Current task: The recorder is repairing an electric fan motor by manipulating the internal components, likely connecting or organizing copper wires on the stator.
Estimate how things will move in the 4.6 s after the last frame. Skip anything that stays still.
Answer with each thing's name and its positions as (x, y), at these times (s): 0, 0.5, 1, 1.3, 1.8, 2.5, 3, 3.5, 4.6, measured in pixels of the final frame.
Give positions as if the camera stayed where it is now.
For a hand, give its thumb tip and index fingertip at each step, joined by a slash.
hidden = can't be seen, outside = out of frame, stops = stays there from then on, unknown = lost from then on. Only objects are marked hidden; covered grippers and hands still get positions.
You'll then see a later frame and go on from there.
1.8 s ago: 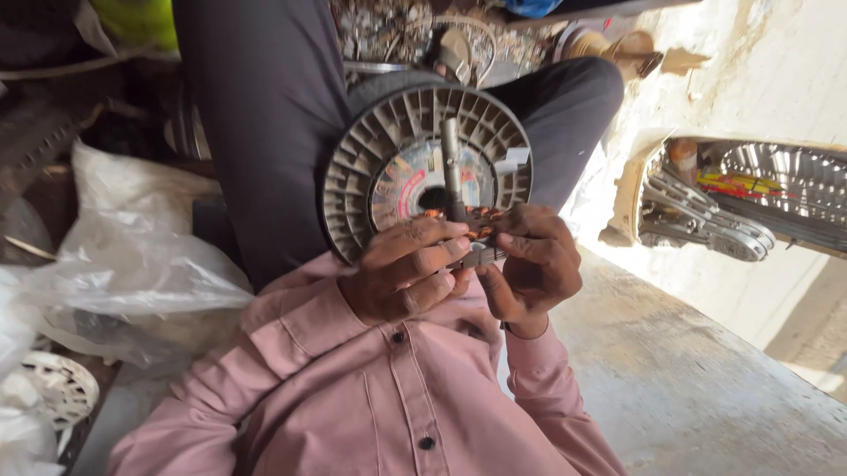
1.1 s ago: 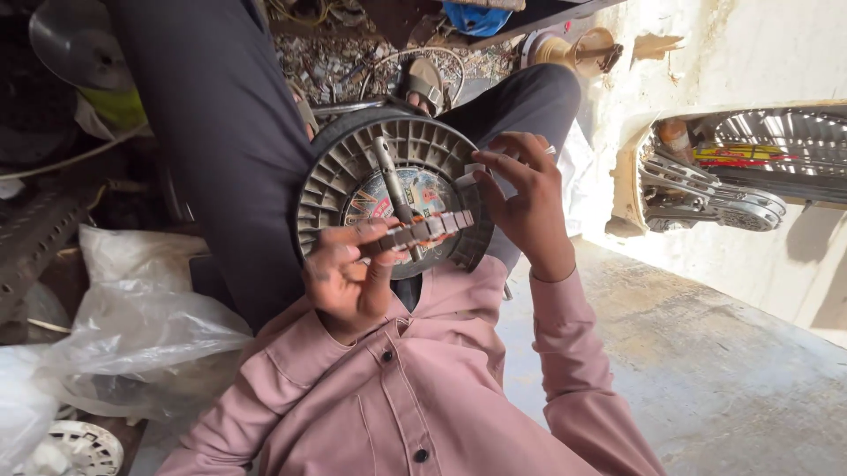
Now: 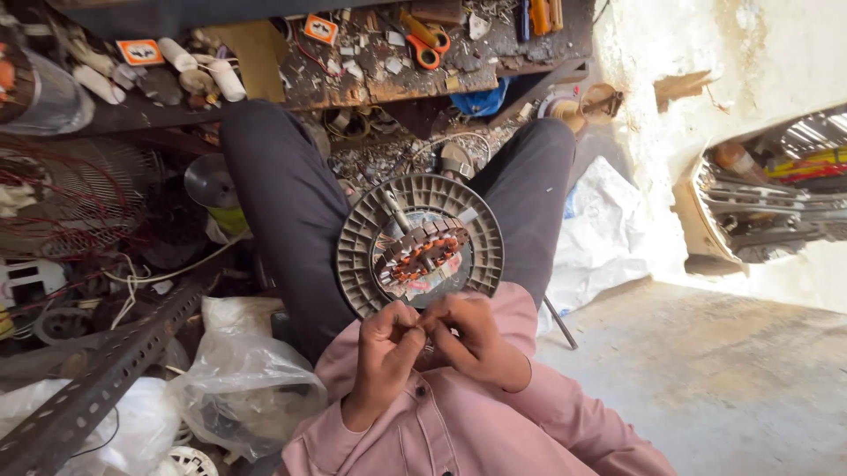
fan motor stator with copper windings and shaft: (421, 254) (421, 254) (420, 236) (414, 243) (420, 240) (416, 241) (425, 268) (430, 275) (432, 252)
small white insulation paper piece: (422, 317) (425, 332) (425, 243) hidden hidden hidden hidden hidden hidden
left hand: (423, 329)/(415, 335) (422, 327)/(422, 331) (403, 235)/(398, 200) (421, 242)/(388, 195) (427, 238)/(394, 207) (423, 236)/(397, 220) (428, 283)/(388, 282) (426, 287)/(372, 282) (404, 254)/(374, 242)
right hand: (438, 321)/(435, 323) (433, 339)/(428, 321) (431, 237)/(443, 231) (432, 250)/(439, 232) (433, 240)/(441, 223) (431, 238)/(441, 228) (431, 272)/(441, 254) (432, 272)/(441, 256) (483, 206)/(472, 188)

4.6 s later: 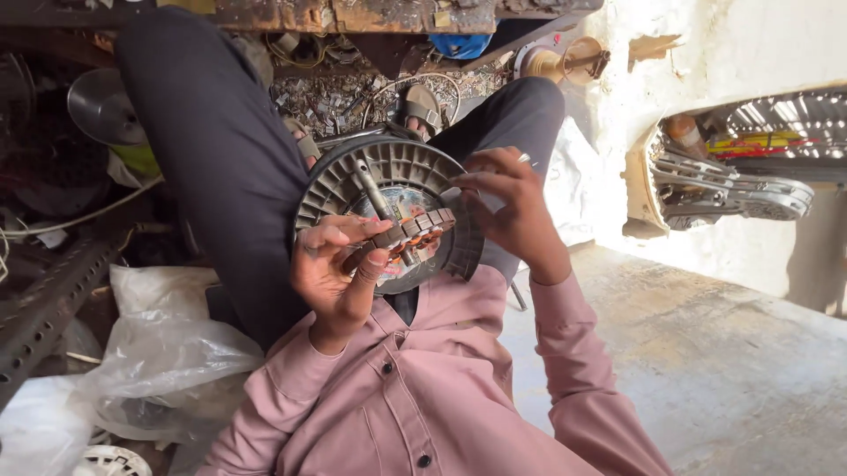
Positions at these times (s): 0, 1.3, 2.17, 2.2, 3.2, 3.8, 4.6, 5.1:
fan motor stator with copper windings and shaft: (405, 235) (406, 195) (406, 195) (406, 195) (397, 200) (397, 205) (405, 238) (388, 238)
small white insulation paper piece: (451, 193) (413, 232) (416, 225) (416, 225) (396, 208) hidden hidden hidden
left hand: (381, 252)/(345, 236) (411, 280)/(407, 280) (415, 285)/(405, 290) (413, 283)/(404, 289) (405, 217)/(373, 168) (387, 225)/(348, 167) (397, 261)/(365, 252) (358, 270)/(333, 241)
right hand: (470, 191)/(462, 171) (425, 269)/(427, 249) (425, 244)/(424, 240) (424, 247)/(425, 240) (400, 220)/(416, 214) (400, 218)/(401, 207) (396, 253)/(409, 221) (392, 245)/(391, 209)

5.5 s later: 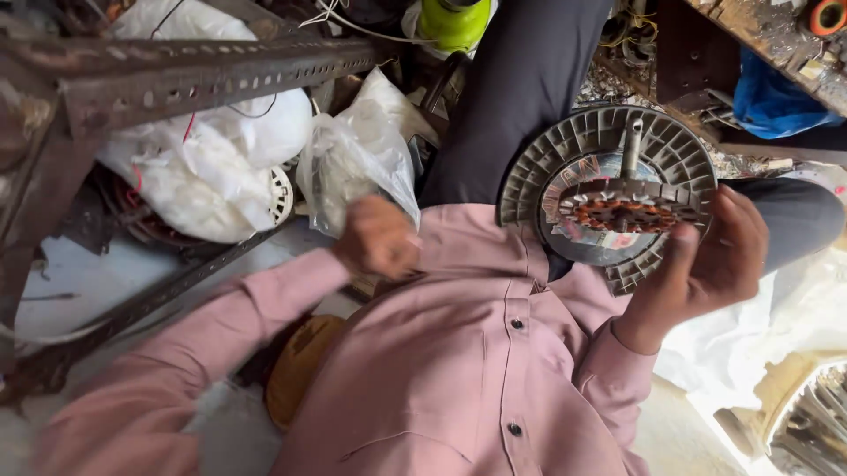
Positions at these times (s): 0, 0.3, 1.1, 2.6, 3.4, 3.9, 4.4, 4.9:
fan motor stator with copper windings and shaft: (629, 210) (587, 198) stops
small white insulation paper piece: hidden hidden hidden (541, 250) (637, 258) (626, 264) (614, 271) (577, 249)
small white insulation paper piece: hidden hidden hidden hidden (613, 253) (661, 240) stops
left hand: (414, 237)/(408, 244) (345, 162)/(345, 145) (367, 146)/(362, 124) (544, 258)/(548, 254) (634, 258)/(651, 254) (630, 259)/(654, 241) (627, 270)/(621, 265) (565, 246)/(558, 248)
right hand: (689, 219)/(721, 198) (729, 260)/(740, 252) (769, 306)/(776, 304) (610, 287)/(625, 279) (644, 268)/(652, 263) (696, 262)/(699, 261) (604, 278)/(601, 282) (576, 259)/(587, 253)

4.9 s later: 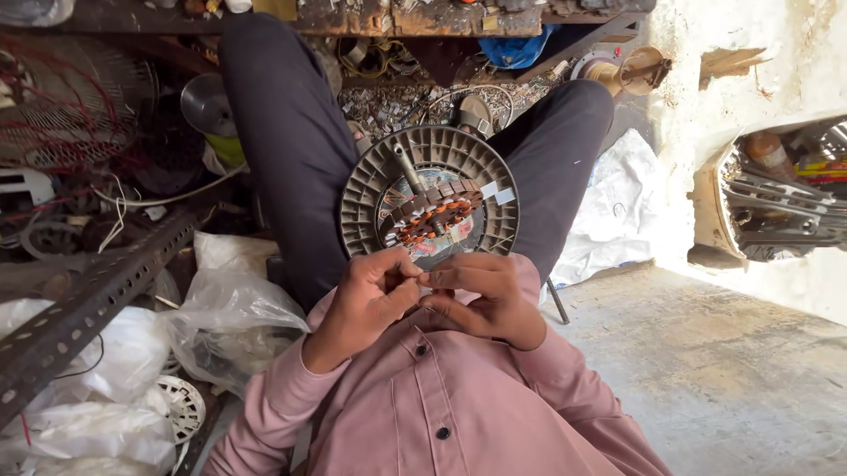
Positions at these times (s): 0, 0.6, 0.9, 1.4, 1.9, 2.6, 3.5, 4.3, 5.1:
fan motor stator with copper windings and shaft: (431, 214) (434, 205) (430, 205) (427, 211) (425, 239) (440, 219) stops
small white insulation paper piece: (426, 282) (435, 210) hidden hidden hidden hidden hidden hidden hidden
small white insulation paper piece: (490, 190) (490, 190) (490, 190) (490, 190) (490, 190) (518, 203) (450, 264) (441, 285) (447, 291)
left hand: (419, 284)/(415, 289) (418, 191)/(436, 167) (433, 205)/(424, 162) (429, 210)/(408, 179) (432, 289)/(418, 250) (415, 233)/(373, 207) (435, 278)/(438, 273) (436, 293)/(424, 297) (438, 287)/(428, 292)
right hand: (430, 292)/(432, 282) (441, 205)/(458, 202) (448, 210)/(452, 196) (438, 208)/(463, 177) (445, 262)/(455, 236) (498, 203)/(492, 182) (451, 285)/(464, 247) (452, 287)/(446, 287) (446, 303)/(447, 283)

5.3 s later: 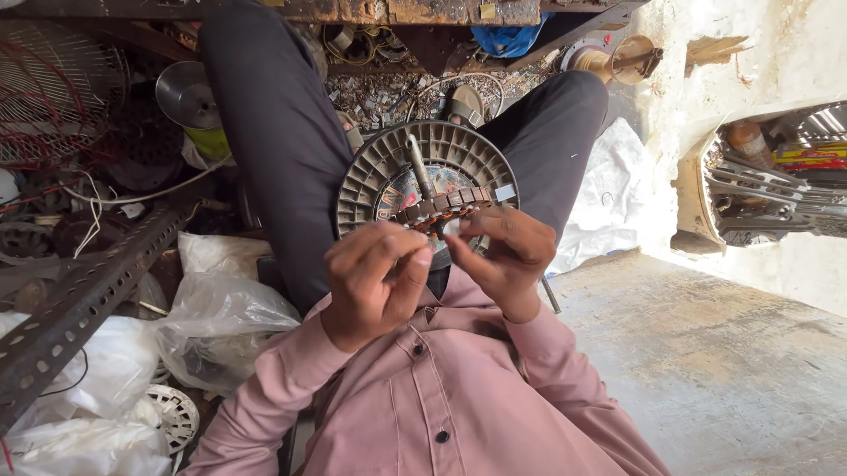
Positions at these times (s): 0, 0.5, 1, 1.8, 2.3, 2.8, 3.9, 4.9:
fan motor stator with copper windings and shaft: (437, 212) (428, 202) (425, 210) (426, 229) (435, 201) (439, 206) (439, 206) (428, 207)
small white insulation paper piece: (506, 192) (506, 192) (506, 192) (506, 192) (502, 189) (499, 243) (424, 285) hidden
left hand: (425, 245)/(419, 238) (420, 212)/(427, 170) (439, 213)/(404, 180) (434, 251)/(383, 246) (423, 216)/(371, 198) (431, 254)/(419, 250) (421, 286)/(415, 287) (435, 211)/(415, 165)
right hand: (450, 238)/(468, 225) (430, 231)/(453, 200) (449, 207)/(464, 177) (453, 256)/(453, 218) (513, 190)/(508, 168) (511, 228)/(509, 224) (440, 306)/(438, 283) (446, 217)/(451, 201)

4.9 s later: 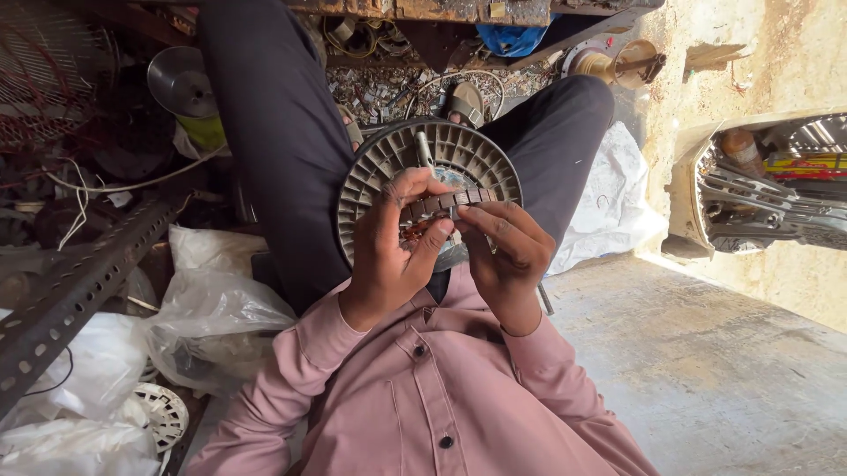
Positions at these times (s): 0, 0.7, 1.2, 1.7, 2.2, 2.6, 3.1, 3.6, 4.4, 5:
fan motor stator with copper windings and shaft: (437, 212) (440, 242) (444, 233) (445, 229) (441, 228) (439, 222) (433, 221) (426, 224) (411, 217) (411, 217)
left hand: (447, 218)/(429, 171) (452, 259)/(414, 265) (455, 251)/(411, 249) (461, 245)/(416, 249) (449, 238)/(419, 197) (446, 226)/(417, 184) (424, 230)/(393, 183) (416, 230)/(409, 202) (215, 305)/(208, 305) (214, 318)/(211, 310)
right hand: (457, 224)/(463, 209) (459, 254)/(476, 231) (464, 250)/(483, 233) (463, 256)/(483, 228) (464, 247)/(482, 224) (466, 222)/(476, 199) (448, 225)/(460, 199) (438, 228)/(450, 200) (573, 224)/(566, 227) (578, 220)/(575, 225)

